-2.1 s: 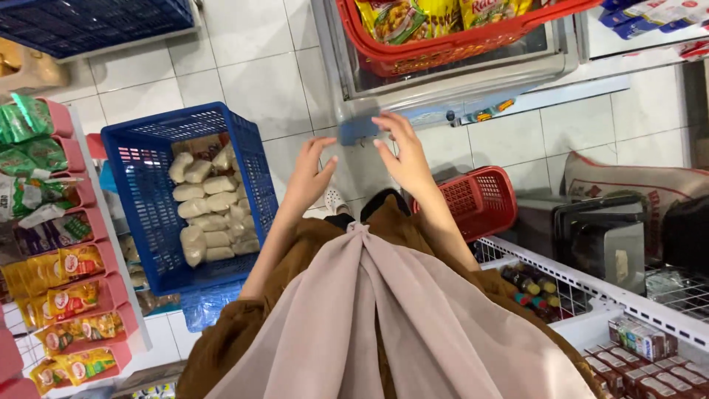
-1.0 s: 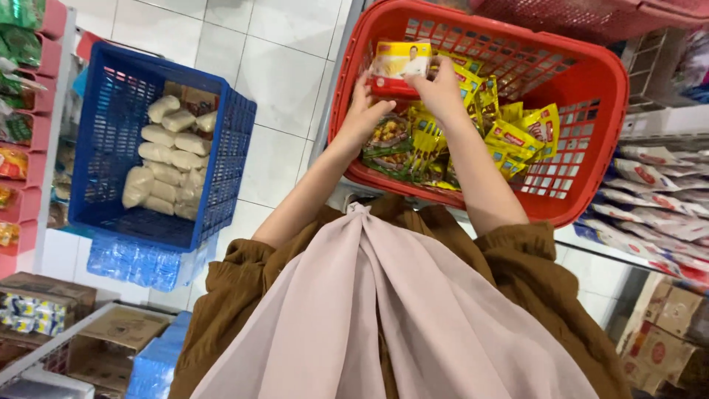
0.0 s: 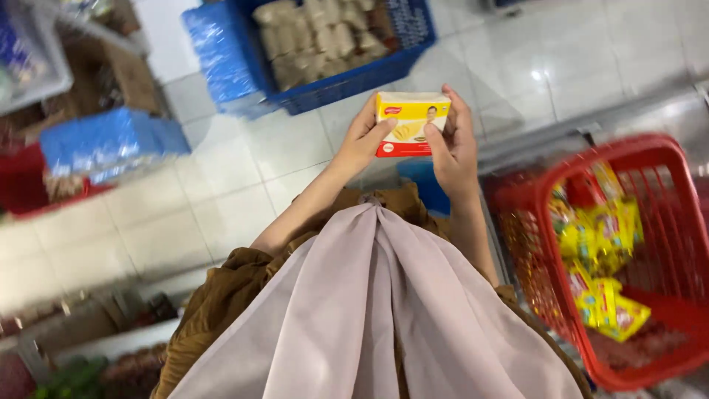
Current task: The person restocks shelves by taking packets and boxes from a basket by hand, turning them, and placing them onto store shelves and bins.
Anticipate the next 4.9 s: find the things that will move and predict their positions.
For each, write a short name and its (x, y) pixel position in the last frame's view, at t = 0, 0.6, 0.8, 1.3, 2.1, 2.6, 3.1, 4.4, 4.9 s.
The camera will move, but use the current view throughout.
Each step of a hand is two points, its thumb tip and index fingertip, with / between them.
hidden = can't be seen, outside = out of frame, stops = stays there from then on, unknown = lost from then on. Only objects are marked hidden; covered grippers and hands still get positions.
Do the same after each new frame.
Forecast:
small yellow and red box: (411, 124) (175, 151) (133, 158) outside outside outside outside stops
left hand: (394, 119)/(398, 100) (155, 156)/(162, 141) (99, 173)/(102, 158) outside outside outside outside (273, 172)/(290, 171) (417, 157)/(432, 157)
right hand: (429, 126)/(444, 89) (166, 182)/(129, 138) (97, 135)/(63, 94) outside outside outside outside (303, 215)/(318, 215) (438, 228)/(451, 229)

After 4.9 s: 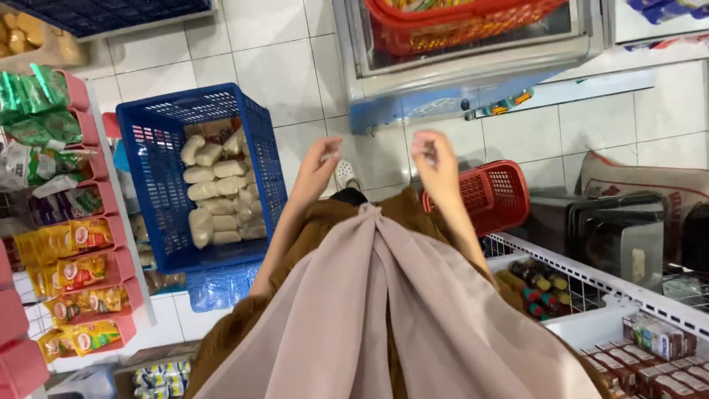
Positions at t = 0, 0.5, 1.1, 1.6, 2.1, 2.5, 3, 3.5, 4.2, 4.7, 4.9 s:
small yellow and red box: hidden outside outside outside (323, 135) (306, 323) outside outside outside outside outside
left hand: (338, 156)/(340, 140) outside outside outside (326, 161)/(303, 147) (311, 343)/(292, 330) outside outside outside outside outside
right hand: (415, 146)/(419, 133) outside outside outside (353, 188)/(300, 167) (287, 324)/(236, 320) (323, 398)/(323, 397) outside outside outside outside

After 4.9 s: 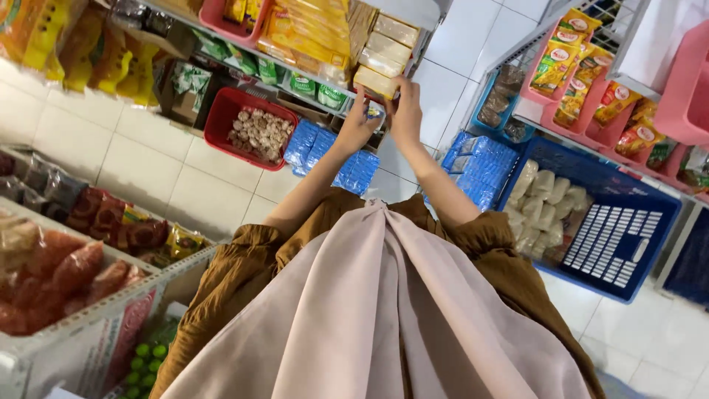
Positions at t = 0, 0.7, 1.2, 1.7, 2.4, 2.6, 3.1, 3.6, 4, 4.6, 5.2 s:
left hand: (380, 120)/(360, 81) (408, 159)/(413, 133) (534, 278)/(560, 264) outside outside outside outside outside outside outside outside
right hand: (387, 98)/(395, 79) (461, 184)/(478, 177) (531, 348)/(541, 352) outside outside outside outside outside outside outside outside

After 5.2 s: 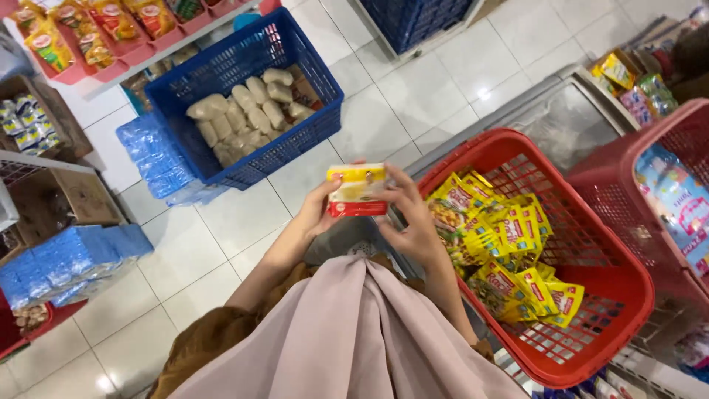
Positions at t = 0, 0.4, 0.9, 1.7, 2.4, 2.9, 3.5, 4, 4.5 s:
small yellow and red box: (358, 190) (216, 225) (51, 290) outside outside outside outside outside outside
left hand: (338, 181)/(363, 165) (178, 222)/(209, 201) outside/(27, 271) outside outside outside outside outside outside
right hand: (379, 218)/(374, 193) (176, 267)/(147, 225) (39, 271)/(23, 230) outside outside outside outside outside outside

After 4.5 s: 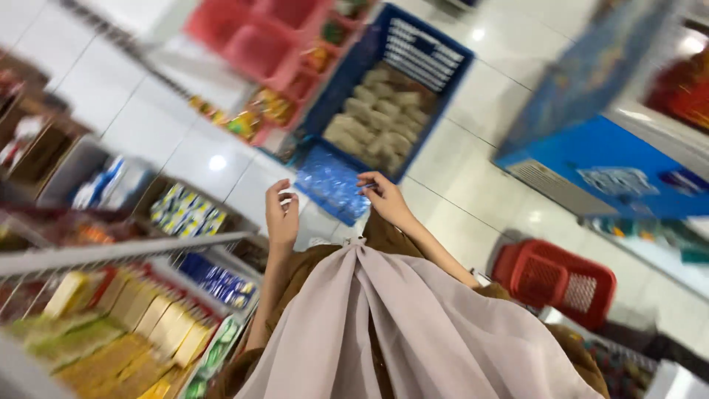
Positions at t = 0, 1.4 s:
left hand: (294, 199)/(287, 182) (685, 106)/(694, 96)
right hand: (367, 192)/(362, 179) outside

